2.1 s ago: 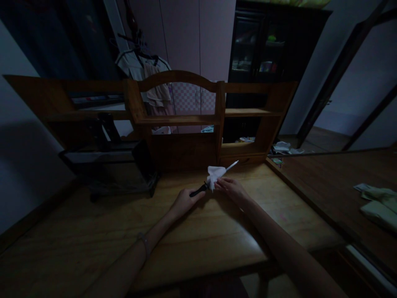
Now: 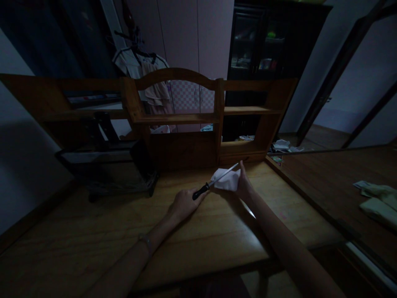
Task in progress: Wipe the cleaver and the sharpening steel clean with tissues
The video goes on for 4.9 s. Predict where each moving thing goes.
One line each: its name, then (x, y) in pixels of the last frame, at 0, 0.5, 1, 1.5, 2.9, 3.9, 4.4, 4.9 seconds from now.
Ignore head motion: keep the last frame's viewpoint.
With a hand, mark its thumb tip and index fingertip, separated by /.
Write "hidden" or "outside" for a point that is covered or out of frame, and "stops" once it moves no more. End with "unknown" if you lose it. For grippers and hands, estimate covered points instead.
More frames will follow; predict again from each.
white tissue: (227, 180) (235, 170) (255, 160) (226, 173) (219, 185) (233, 171) (222, 178) (225, 176)
right hand: (235, 165)/(224, 171) (239, 168)/(237, 163) (246, 167)/(244, 157) (231, 178)/(221, 164) (221, 178)/(215, 172) (236, 168)/(235, 165) (225, 174)/(223, 171) (228, 173)/(226, 169)

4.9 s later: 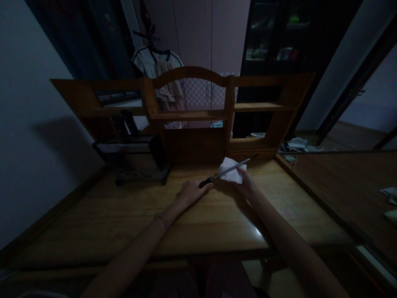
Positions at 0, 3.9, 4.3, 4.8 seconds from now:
white tissue: (232, 171) (253, 173) (261, 168) (232, 172)
left hand: (212, 185)/(206, 184) (211, 187)/(204, 185) (203, 180)/(195, 181) (208, 184)/(200, 184)
right hand: (235, 169)/(233, 165) (260, 169)/(260, 168) (269, 170)/(270, 168) (238, 171)/(237, 167)

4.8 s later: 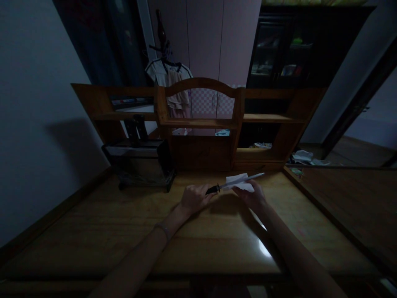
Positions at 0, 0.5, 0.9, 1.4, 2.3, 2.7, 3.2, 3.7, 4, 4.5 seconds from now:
black-handled sharpening steel: (234, 183) (237, 188) (237, 189) (236, 184) (232, 181) (234, 185) (235, 184) (236, 188) (237, 189) (240, 188)
white tissue: (239, 182) (251, 190) (260, 190) (265, 179) (249, 181) (256, 182) (238, 184) (245, 188) (256, 191) (266, 183)
right hand: (245, 182)/(244, 177) (257, 180)/(256, 179) (268, 181)/(267, 182) (274, 182)/(275, 180) (251, 180)/(245, 173) (260, 181)/(258, 175) (246, 182)/(246, 180) (248, 181)/(249, 180) (260, 180)/(263, 182) (277, 182)/(276, 182)

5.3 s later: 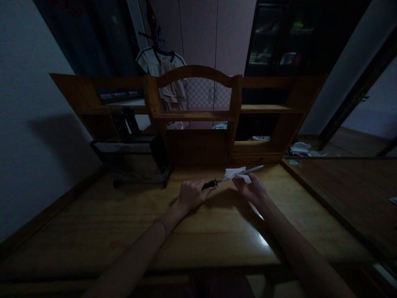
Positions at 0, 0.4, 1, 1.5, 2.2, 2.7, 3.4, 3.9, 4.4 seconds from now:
black-handled sharpening steel: (231, 176) (233, 180) (227, 173) (226, 174) (226, 171) (226, 172) (224, 170) (226, 172) (226, 173)
white tissue: (237, 175) (251, 181) (245, 162) (245, 162) (230, 170) (239, 165) (240, 166) (234, 169) (234, 168)
right hand: (244, 176)/(243, 171) (256, 172)/(257, 169) (253, 172)/(254, 164) (249, 166)/(246, 168) (234, 172)/(231, 173) (242, 168)/(239, 170) (242, 169)/(240, 170) (237, 171)/(234, 172) (238, 169)/(233, 171)

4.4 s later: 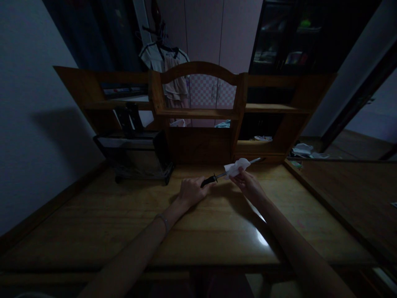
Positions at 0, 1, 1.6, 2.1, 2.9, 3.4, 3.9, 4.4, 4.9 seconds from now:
white tissue: (237, 167) (242, 166) (246, 166) (250, 166) (249, 167) (245, 166) (235, 170) (232, 171) (230, 172)
right hand: (241, 169)/(236, 170) (245, 168)/(241, 168) (247, 167)/(247, 169) (251, 167)/(250, 167) (251, 169)/(251, 168) (245, 168)/(244, 169) (235, 173)/(234, 175) (233, 175)/(232, 177) (231, 176)/(230, 177)

